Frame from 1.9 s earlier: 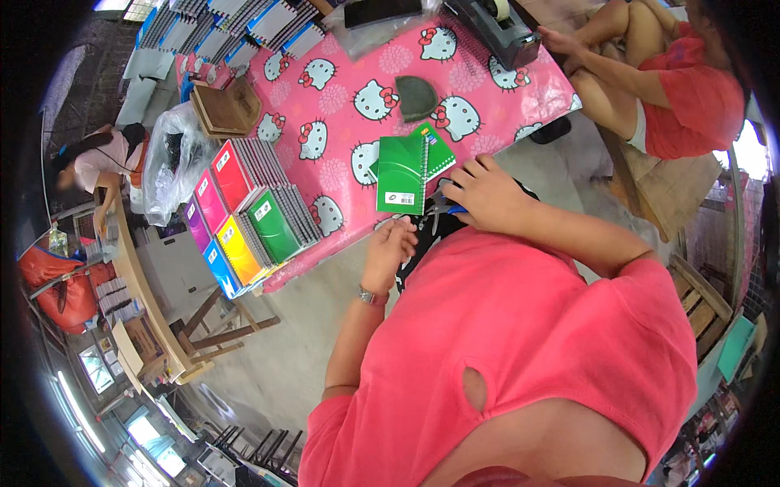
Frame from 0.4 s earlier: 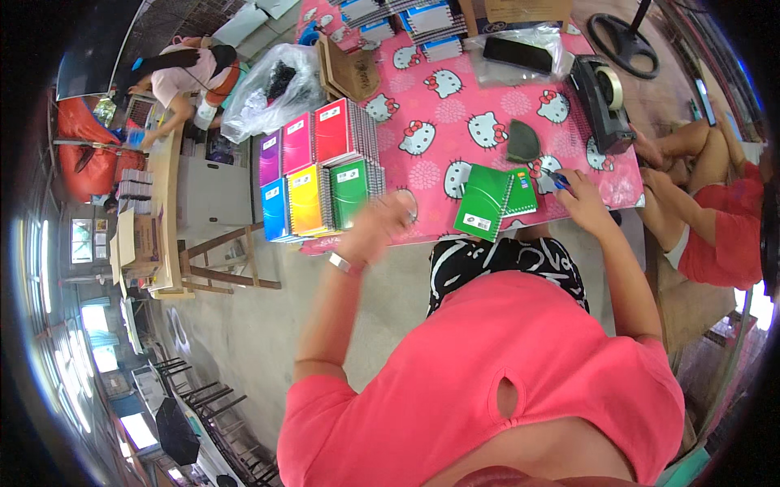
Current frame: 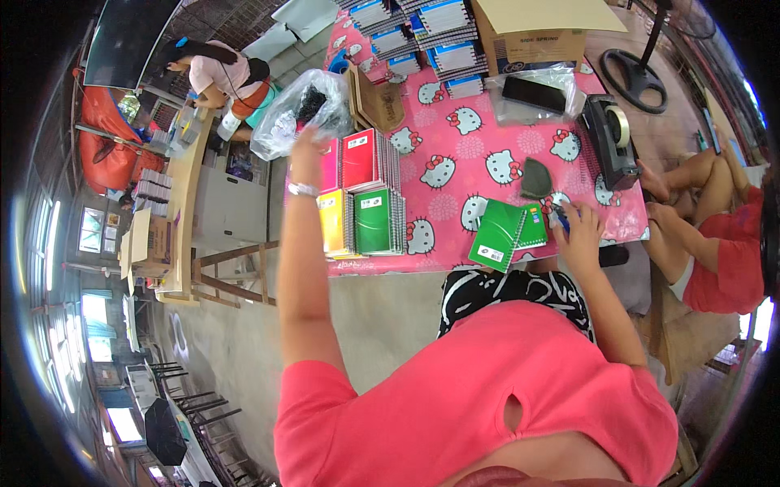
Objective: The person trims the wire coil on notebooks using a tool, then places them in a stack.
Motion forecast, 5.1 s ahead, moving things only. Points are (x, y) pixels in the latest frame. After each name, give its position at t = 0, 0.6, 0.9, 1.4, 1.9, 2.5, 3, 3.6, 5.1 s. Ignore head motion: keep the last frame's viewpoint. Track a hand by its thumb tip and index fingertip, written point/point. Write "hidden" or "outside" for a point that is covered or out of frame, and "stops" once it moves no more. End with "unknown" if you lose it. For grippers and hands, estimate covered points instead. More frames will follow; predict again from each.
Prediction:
green spiral notebook: (497, 235) (487, 237) (377, 220) (370, 216) (377, 222) stops
green spiral notebook: (530, 226) (530, 226) (530, 226) (530, 226) (530, 226) (512, 234) (490, 233) stops
blue-handled cutting pliers: (559, 215) (561, 216) (564, 216) (589, 213) stops
dark gray-green wedge-shaped pad: (535, 179) (535, 179) (535, 179) (535, 179) (535, 179) (535, 179) (535, 179) (535, 179) (537, 226)
left hand: (313, 138)/(317, 130) (463, 249)/(463, 246) (365, 242)/(360, 234) (378, 240)/(372, 225) (392, 236)/(384, 221) (489, 246)/(497, 232) (491, 243)/(494, 231) (495, 244)/(495, 234) (500, 249)/(492, 233)
right hand: (555, 226)/(563, 201) (544, 219)/(546, 204) (547, 212)/(548, 199) (580, 162)/(585, 156) (578, 158)/(580, 151) (550, 236)/(546, 218) (530, 238)/(521, 227) (523, 246)/(516, 236) (544, 229)/(517, 221)

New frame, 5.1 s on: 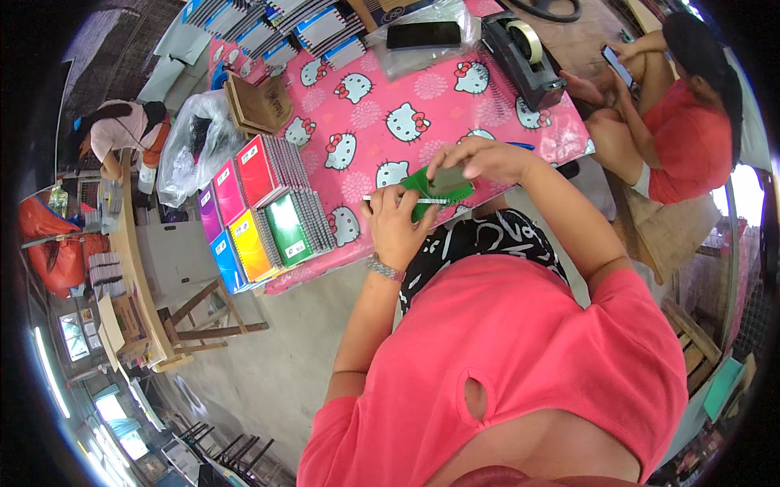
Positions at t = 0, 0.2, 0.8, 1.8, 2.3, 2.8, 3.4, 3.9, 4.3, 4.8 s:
green spiral notebook: (412, 200) (411, 200) (411, 201) (418, 204) (416, 201) (408, 178) (414, 172) (406, 167) (418, 180) (418, 176)
blue-handled cutting pliers: (517, 146) (517, 146) (517, 146) (517, 146) (517, 146) (483, 150) (436, 188) (408, 223) (405, 228) (400, 222)
dark gray-green wedge-shaped pad: (448, 180) (447, 185) (435, 190) (411, 185) (394, 191) (440, 105) stops
left hand: (432, 208)/(417, 194) (432, 208)/(416, 194) (431, 209)/(412, 192) (407, 210)/(393, 196) (404, 205)/(376, 188) (396, 203)/(385, 204) (391, 194)/(381, 191) (392, 195)/(380, 197) (394, 201)/(384, 200) (392, 203)/(382, 197)
right hand: (467, 177)/(436, 176) (461, 185)/(433, 183) (453, 196)/(432, 189) (428, 191)/(411, 187) (414, 191)/(397, 187) (488, 154)/(489, 120) (459, 201)/(454, 161) (440, 239)/(422, 198) (440, 243)/(420, 203) (437, 237)/(419, 197)

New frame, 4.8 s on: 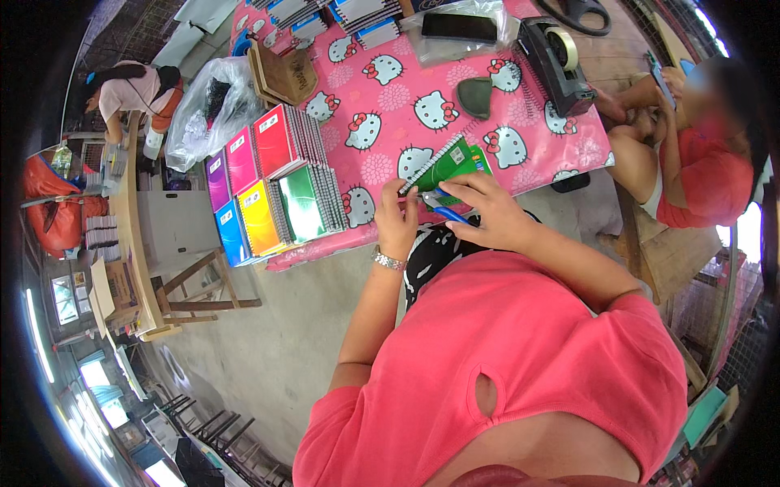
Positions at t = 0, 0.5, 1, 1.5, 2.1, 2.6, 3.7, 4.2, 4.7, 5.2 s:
green spiral notebook: (441, 166) (432, 160) (439, 166) (424, 179) (445, 184) (444, 183) (441, 183) (436, 181) stops
blue-handled cutting pliers: (442, 206) (439, 209) (437, 208) (496, 204) (490, 220) (487, 219) (478, 224) (477, 224) (486, 228) (528, 144)
left hand: (412, 189)/(402, 183) (409, 198)/(404, 190) (405, 195)/(404, 184) (400, 181)/(401, 165) (449, 226)/(448, 238) (458, 214)/(461, 223) (445, 213)/(448, 225) (440, 211)/(444, 222) (445, 211)/(449, 221) (410, 216)/(421, 222)
right hand: (456, 229)/(444, 186) (449, 228)/(439, 186) (447, 228)/(435, 190) (500, 204)/(472, 190) (504, 231)/(493, 207) (501, 230)/(493, 206) (487, 236)/(484, 209) (482, 237)/(480, 214) (476, 240)/(480, 241) (529, 151)/(532, 126)

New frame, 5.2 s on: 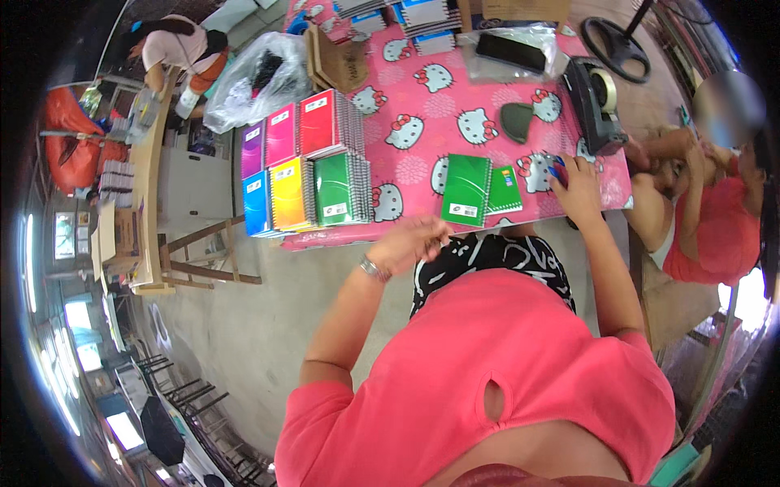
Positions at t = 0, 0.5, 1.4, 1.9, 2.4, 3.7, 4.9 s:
green spiral notebook: (466, 190) (466, 190) (466, 190) (466, 190) (461, 192) (332, 187) (333, 190)
green spiral notebook: (502, 190) (502, 190) (502, 190) (502, 190) (502, 190) (502, 190) (456, 186)
blue-handled cutting pliers: (557, 173) (552, 172) (561, 140) (559, 142) (578, 164) stops
left hand: (436, 220)/(445, 228) (238, 104)/(243, 99) (289, 98)/(286, 94) (262, 74)/(249, 67) (446, 198)/(438, 192) (383, 199)/(381, 178) (475, 196)/(473, 184)
right hand: (555, 180)/(562, 158) (552, 175)/(560, 153) (550, 182)/(561, 158) (550, 179)/(557, 154) (516, 159)/(522, 145) (567, 109)/(570, 107) (511, 192)/(507, 178)

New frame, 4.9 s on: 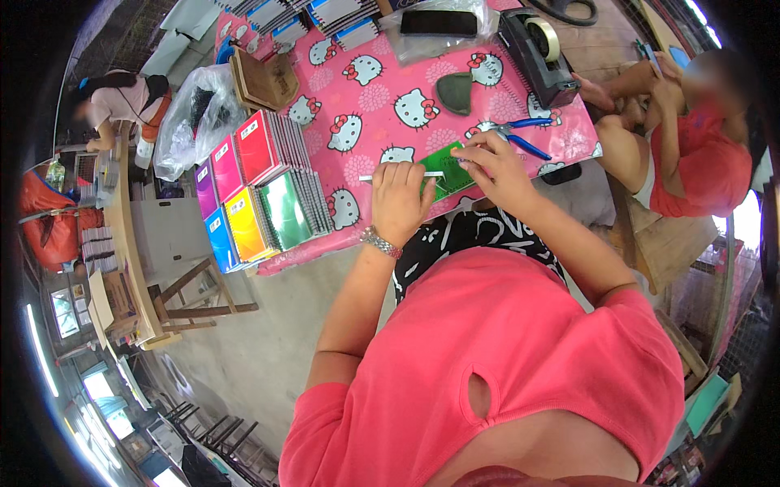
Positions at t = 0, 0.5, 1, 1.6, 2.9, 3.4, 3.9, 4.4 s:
green spiral notebook: (405, 177) (405, 178) (402, 179) (399, 188) (420, 185) (423, 184) (419, 173) (425, 173)
blue-handled cutting pliers: (518, 134) (518, 134) (518, 134) (518, 134) (518, 134) (518, 134) (518, 134) (504, 145)
dark gray-green wedge-shaped pad: (455, 93) (455, 93) (451, 85) (417, 127) (431, 168) (419, 172) (441, 95) (449, 102)
left hand: (428, 182)/(423, 170) (441, 183)/(439, 167) (439, 188)/(434, 176) (425, 194)/(414, 178) (405, 192)/(394, 175) (408, 188)/(394, 171) (394, 182)/(387, 171) (391, 188)/(387, 179)
right hand: (464, 169)/(456, 157) (463, 179)/(453, 160) (446, 110)/(456, 94) (447, 137)/(437, 123) (462, 174)/(444, 165) (448, 169)/(432, 162) (464, 116)/(452, 97) (509, 159)/(511, 126)

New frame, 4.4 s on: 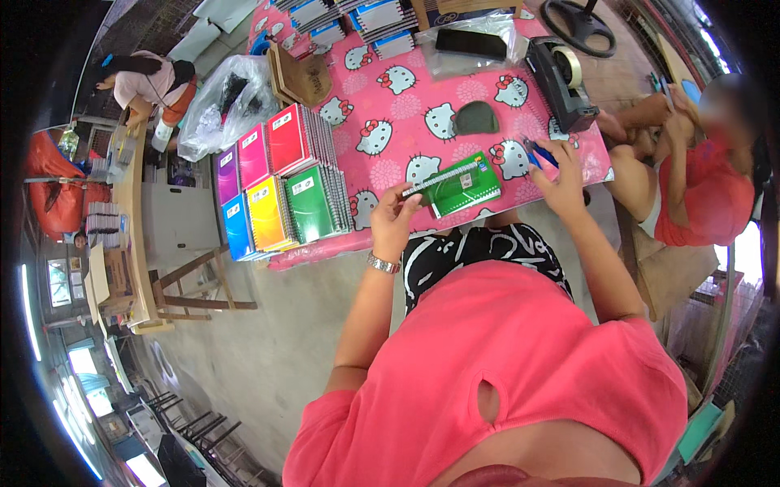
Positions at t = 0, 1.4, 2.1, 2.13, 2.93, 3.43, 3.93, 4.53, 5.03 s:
green spiral notebook: (447, 184) (448, 183) (443, 187) (443, 186) (441, 187) (441, 187) (314, 193) (310, 204) (310, 204)
blue-handled cutting pliers: (536, 152) (495, 226) (474, 227) (474, 226) (475, 229) (477, 232) (520, 164) stops
left hand: (414, 194)/(411, 186) (446, 188)/(442, 182) (442, 220)/(446, 228) (442, 219)/(446, 228) (440, 220)/(442, 229) (442, 220)/(443, 230) (349, 230)/(357, 235) (348, 244)/(364, 241) (238, 119)/(246, 111)
right hand: (529, 177)/(532, 146) (487, 244)/(488, 220) (481, 238)/(476, 212) (481, 238)/(476, 213) (477, 237)/(480, 220) (468, 249)/(476, 253) (521, 174)/(524, 152) stops

